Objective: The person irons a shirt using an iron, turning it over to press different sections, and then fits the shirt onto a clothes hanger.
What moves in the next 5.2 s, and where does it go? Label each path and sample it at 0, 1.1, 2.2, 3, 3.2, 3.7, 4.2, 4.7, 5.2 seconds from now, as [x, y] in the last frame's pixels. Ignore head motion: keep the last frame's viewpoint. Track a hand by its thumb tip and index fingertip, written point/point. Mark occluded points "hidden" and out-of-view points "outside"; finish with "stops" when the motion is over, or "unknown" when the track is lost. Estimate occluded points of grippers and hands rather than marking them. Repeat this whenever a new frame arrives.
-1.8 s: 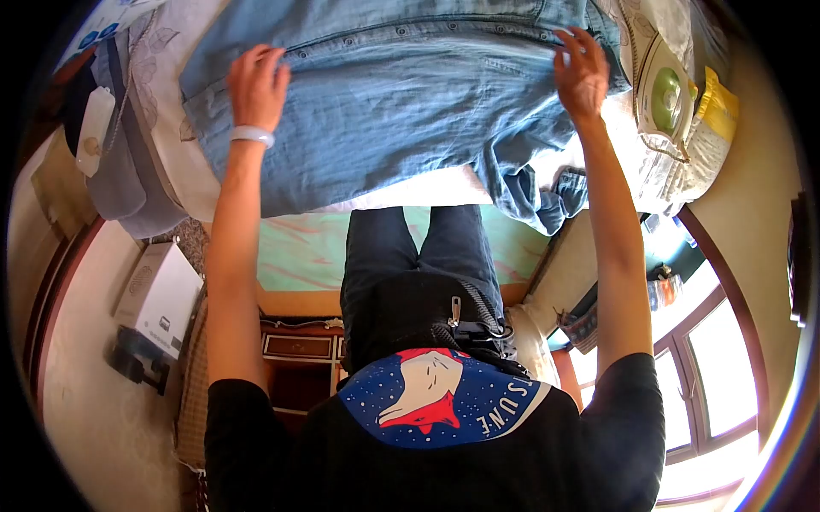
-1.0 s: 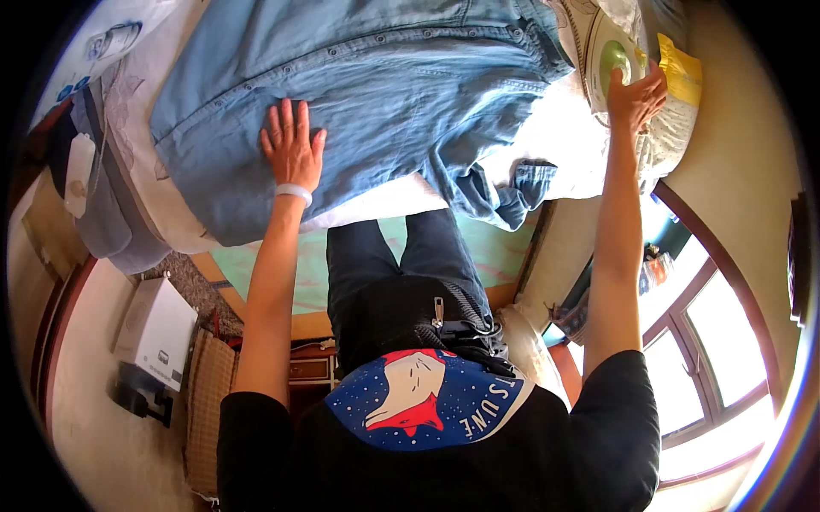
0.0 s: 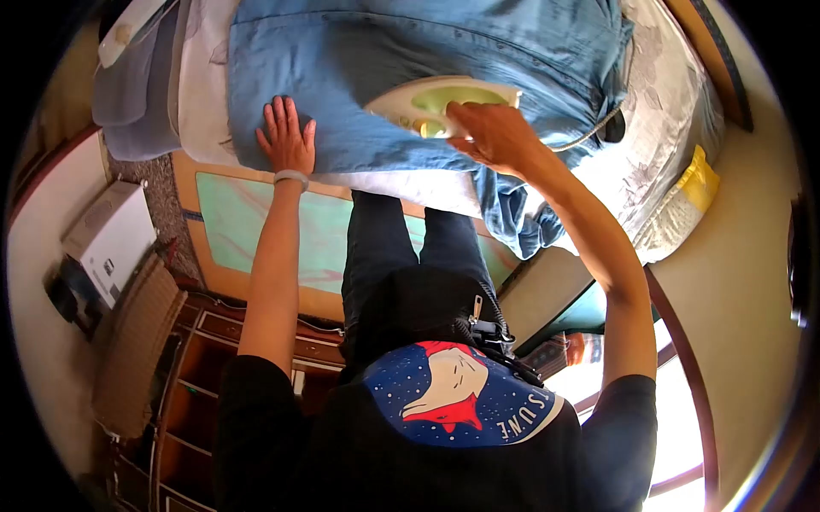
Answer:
white and green corded iron: [448, 108] [445, 103] [434, 65] [333, 59] [324, 64] [316, 122] [350, 110] [271, 94] [277, 96]
blue denim shirt: [429, 61] [429, 61] [429, 61] [420, 41] [420, 43] [419, 46] stops
left hand: [311, 122]/[288, 100] [303, 73]/[297, 43] [379, 12]/[387, 2] [245, 36]/[236, 36] [243, 35]/[236, 37] [244, 33]/[237, 34] [236, 104]/[233, 112] [233, 67]/[221, 64] [235, 59]/[235, 60]
right hand: [453, 138]/[458, 112] [453, 119]/[475, 109] [463, 81]/[473, 61] [338, 66]/[366, 54] [329, 70]/[356, 57] [326, 152]/[340, 132] [363, 117]/[378, 117] [271, 97]/[286, 98] [282, 99]/[303, 100]

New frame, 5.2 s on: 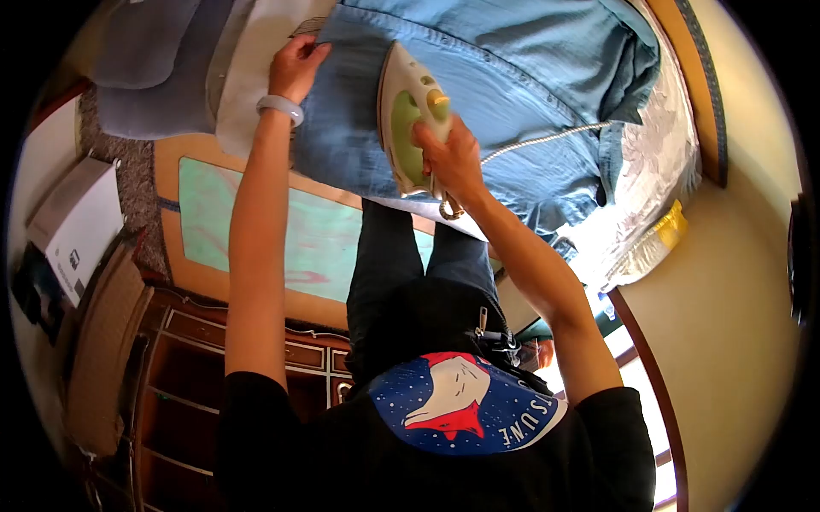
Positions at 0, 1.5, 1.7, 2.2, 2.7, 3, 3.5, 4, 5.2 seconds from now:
white and green corded iron: [414, 122] [470, 157] [467, 165] [522, 195] [470, 197] [432, 185] [531, 190] [456, 177] [527, 170]
blue denim shirt: [477, 83] [485, 105] [479, 103] [478, 103] [481, 96] [475, 81] [481, 89] [478, 98] [523, 113]
left hand: [327, 44]/[319, 44] [296, 143]/[299, 142] [292, 143]/[294, 143] [306, 176]/[305, 170] [303, 176]/[300, 167] [307, 172]/[301, 167] [299, 175]/[292, 169] [296, 178]/[291, 165] [409, 162]/[400, 136]
right hand: [417, 127]/[428, 131] [470, 183]/[482, 171] [473, 198]/[481, 176] [536, 224]/[536, 206] [480, 224]/[483, 208] [434, 214]/[438, 191] [541, 218]/[544, 194] [456, 207]/[465, 188] [600, 220]/[619, 207]

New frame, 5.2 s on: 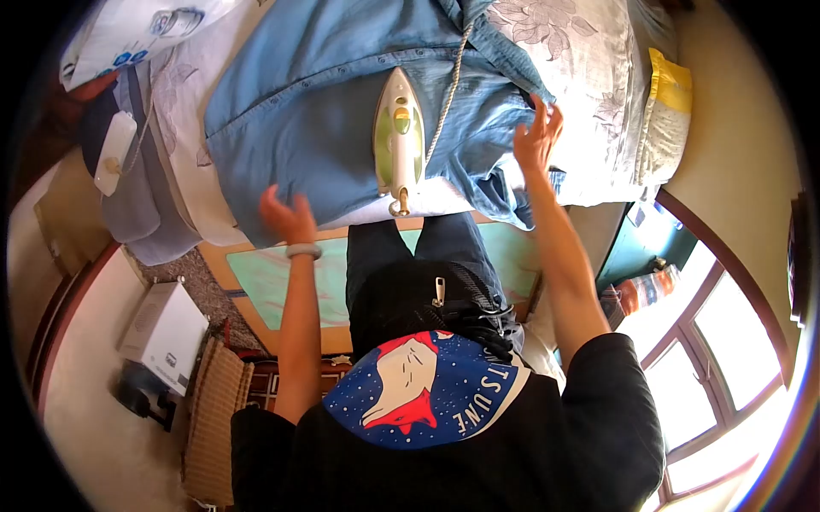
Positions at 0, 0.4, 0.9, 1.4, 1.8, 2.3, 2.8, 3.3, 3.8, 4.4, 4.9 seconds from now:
white and green corded iron: [400, 134] [405, 128] [396, 134] [484, 117] [512, 155] [497, 135] [457, 113] [479, 98] [486, 94] [490, 96] [485, 80]
blue denim shirt: [365, 92] [406, 74] stops
left hand: [296, 196]/[274, 186] [421, 135]/[391, 109] [405, 133]/[382, 116] [503, 164]/[492, 132] [491, 101]/[484, 94] [446, 73]/[445, 61] [454, 42]/[456, 37] [522, 50]/[517, 32] [524, 44]/[524, 30] [531, 45]/[526, 32] [515, 43]/[513, 33]
right hand: [529, 125]/[534, 96] [572, 69]/[574, 64] [511, 197]/[498, 185] [509, 150]/[508, 140] [557, 155]/[544, 152] [532, 143]/[526, 138] [477, 105]/[488, 115] [504, 86]/[509, 100] [515, 81]/[521, 96] [518, 82]/[530, 99] [503, 67]/[520, 77]

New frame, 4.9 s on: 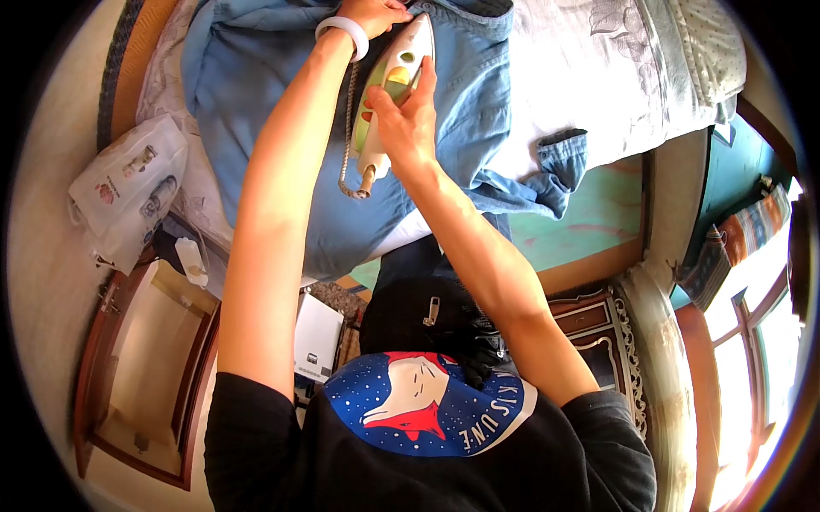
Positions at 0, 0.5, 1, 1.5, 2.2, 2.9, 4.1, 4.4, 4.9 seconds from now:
white and green corded iron: [395, 92] [425, 117] [392, 155] [359, 118] [386, 122] [411, 125] [392, 181] [363, 187] [327, 176]
left hand: [406, 13]/[399, 1] [406, 12]/outside [372, 67]/[361, 55] [362, 50]/[357, 47] [385, 37]/[372, 38] [382, 40]/[373, 39] [338, 73]/[335, 72] [324, 105]/[317, 95] [317, 111]/[311, 106]
right hand: [372, 91]/[426, 63] [421, 103]/[474, 95] [382, 162]/[427, 129] [339, 116]/[394, 89] [375, 116]/[427, 92] [412, 115]/[462, 98] [387, 183]/[434, 163] [346, 205]/[393, 165] [306, 187]/[347, 151]

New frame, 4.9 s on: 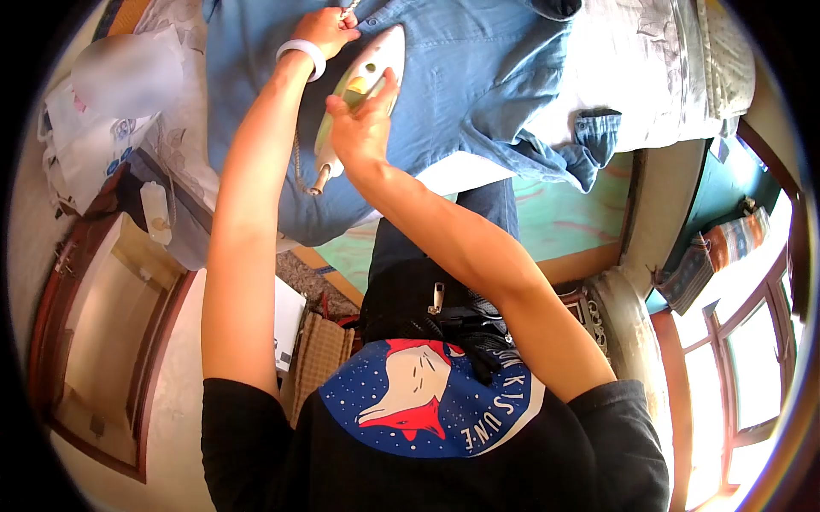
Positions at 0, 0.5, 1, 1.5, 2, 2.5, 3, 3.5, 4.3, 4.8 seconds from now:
white and green corded iron: [361, 96] [416, 129] [367, 98] [429, 58] [446, 63] [349, 126] [362, 134] [320, 171] [329, 196] [269, 233]
left hand: [355, 35]/[348, 29] [355, 35]/[345, 30] [345, 46]/[335, 42] [344, 46]/[335, 42] [344, 52]/[334, 44] [321, 63]/[315, 55] [295, 87]/[290, 79] [279, 109]/[276, 105] [259, 147]/[244, 137] [288, 228]/[279, 223]
right hand: [334, 104]/[391, 75] [406, 129]/[458, 112] [338, 102]/[392, 68] [427, 35]/[473, 24] [458, 34]/[485, 24] [328, 132]/[362, 89] [353, 127]/[394, 95] [305, 178]/[326, 134] [319, 203]/[324, 162] [260, 267]/[265, 194]

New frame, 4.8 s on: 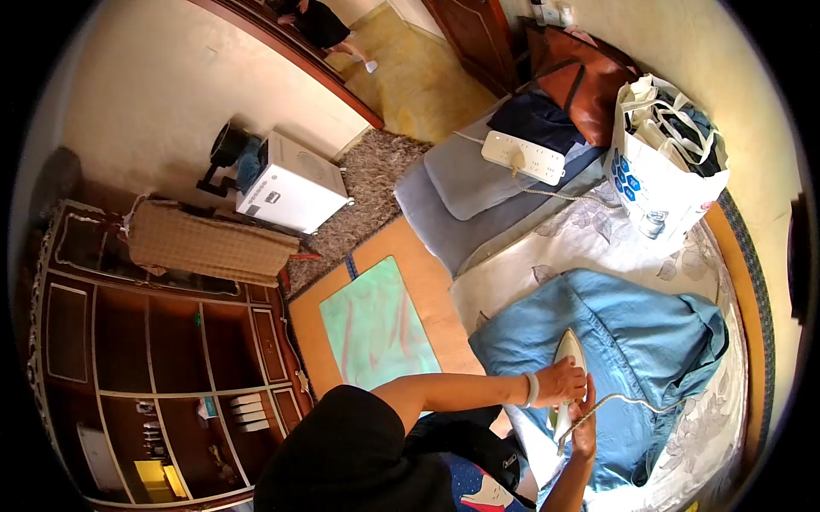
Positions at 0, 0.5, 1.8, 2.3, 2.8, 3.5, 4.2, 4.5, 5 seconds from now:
white and green corded iron: [566, 381] [567, 392] [561, 373] [562, 367] [593, 407] [559, 377] [594, 448] [565, 422] [533, 383]
blue denim shirt: [602, 365] [602, 365] [600, 367] [600, 366] [598, 368] [594, 372] [585, 371] [581, 373] [593, 380]
left hand: [569, 398]/[576, 394] [573, 416]/[580, 412] [556, 285]/[552, 273] [556, 274]/[553, 266] [552, 291]/[546, 278] [542, 291]/[536, 284] [543, 301]/[534, 293] [489, 337]/[484, 331] [507, 361]/[506, 359]
right hand: [575, 407]/[590, 376] [563, 428]/[595, 394] [565, 388]/[573, 382] [560, 373]/[565, 368] [591, 412]/[603, 416] [558, 373]/[566, 385] [603, 445]/[602, 454] [560, 423]/[568, 429] [514, 383]/[523, 386]

